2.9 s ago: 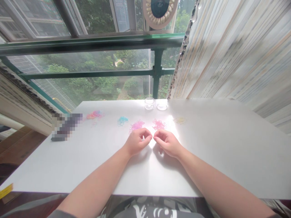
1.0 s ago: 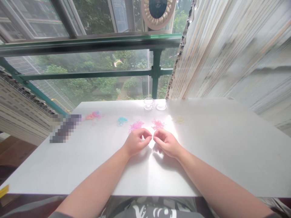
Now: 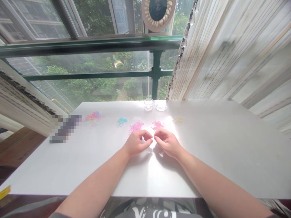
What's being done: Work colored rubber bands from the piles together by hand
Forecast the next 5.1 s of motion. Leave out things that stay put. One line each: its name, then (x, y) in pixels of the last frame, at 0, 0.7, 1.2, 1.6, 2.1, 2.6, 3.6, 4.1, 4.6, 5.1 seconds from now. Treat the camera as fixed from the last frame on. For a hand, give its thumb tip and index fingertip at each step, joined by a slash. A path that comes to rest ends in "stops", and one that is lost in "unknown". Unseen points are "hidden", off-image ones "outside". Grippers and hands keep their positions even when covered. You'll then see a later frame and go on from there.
small yellow rubber band: (153, 137) (153, 138) (153, 138) (161, 130) (182, 121) hidden hidden hidden hidden hidden
left hand: (151, 140)/(152, 140) (150, 139)/(151, 141) (150, 139)/(151, 142) (150, 139)/(150, 143) (149, 138)/(149, 142) (149, 138)/(150, 142) (139, 130)/(140, 133) (96, 130)/(96, 128) (96, 128)/(96, 128) (92, 127)/(94, 128)
right hand: (156, 138)/(155, 140) (156, 139)/(155, 140) (157, 139)/(156, 141) (163, 130)/(162, 133) (185, 121)/(182, 122) (189, 121)/(185, 117) (158, 139)/(163, 143) stops

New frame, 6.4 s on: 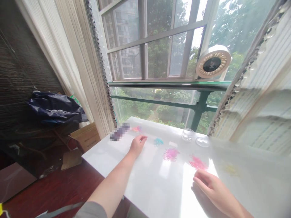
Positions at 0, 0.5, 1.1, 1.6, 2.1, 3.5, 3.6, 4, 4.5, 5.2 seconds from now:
small blue rubber band: (147, 137) (179, 145) (185, 164) (184, 163) (184, 164) (183, 162) (183, 162) (182, 163) (173, 153) (156, 140)
left hand: (145, 139)/(147, 138) (174, 143)/(175, 143) (184, 165)/(185, 165) (182, 163)/(182, 163) (181, 163)/(181, 162) (179, 162)/(180, 164) (179, 162)/(180, 164) (179, 162)/(180, 164) (172, 154)/(173, 155) (155, 141)/(155, 141)
right hand: (195, 179)/(201, 188) (187, 176)/(186, 174) (186, 164)/(186, 170) (185, 165)/(185, 165) (186, 166)/(186, 170) (188, 166)/(187, 166) (186, 167)/(186, 166) (186, 167)/(186, 170) (186, 167)/(186, 170) (185, 169)/(185, 172)

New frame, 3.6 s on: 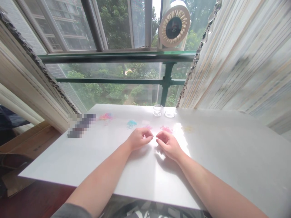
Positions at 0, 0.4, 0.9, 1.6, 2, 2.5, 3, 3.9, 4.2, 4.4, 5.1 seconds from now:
small blue rubber band: (155, 137) (154, 137) (146, 131) (128, 124) hidden hidden hidden hidden hidden hidden hidden
small purple rubber band: hidden hidden hidden hidden hidden hidden (103, 127) (155, 142) (155, 143) (154, 142) (153, 145)
left hand: (152, 138)/(152, 139) (151, 138)/(152, 139) (144, 132)/(146, 133) (127, 125)/(128, 125) (126, 123)/(128, 122) (95, 129)/(95, 126) (103, 128)/(103, 128) (154, 142)/(154, 144) (153, 142)/(153, 144) (152, 143)/(152, 145) (140, 130)/(142, 126)
right hand: (157, 140)/(157, 139) (158, 139)/(158, 142) (157, 140)/(157, 142) (157, 142)/(157, 144) (157, 142)/(157, 145) (155, 143)/(156, 147) (155, 144)/(156, 147) (155, 144)/(157, 147) (156, 146)/(158, 148) (156, 144)/(158, 148) (155, 144)/(155, 150)

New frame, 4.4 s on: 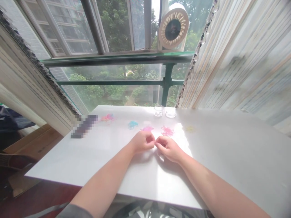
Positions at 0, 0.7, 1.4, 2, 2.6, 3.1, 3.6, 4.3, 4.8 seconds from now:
left hand: (153, 143)/(153, 145) (141, 130)/(143, 126) (140, 131)/(141, 131) (143, 135)/(142, 135) (145, 136)/(144, 135) (142, 130)/(142, 130) (146, 136)/(146, 135) (151, 143)/(152, 142) (151, 142)/(152, 144)

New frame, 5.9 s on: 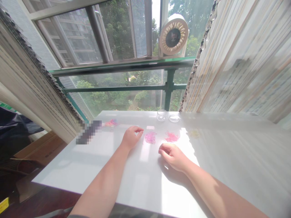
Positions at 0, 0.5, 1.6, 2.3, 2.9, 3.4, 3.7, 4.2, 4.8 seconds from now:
small pink rubber band: hidden hidden (110, 131) (158, 140) (162, 145) stops
left hand: (142, 132)/(144, 132) (101, 135)/(99, 130) (109, 132)/(111, 133) (157, 140)/(159, 138) (162, 147)/(162, 145) stops
right hand: (162, 151)/(162, 156) (161, 152)/(162, 157) (161, 151)/(162, 157) (162, 149)/(161, 146) (164, 148)/(163, 149) (165, 147)/(166, 150) stops

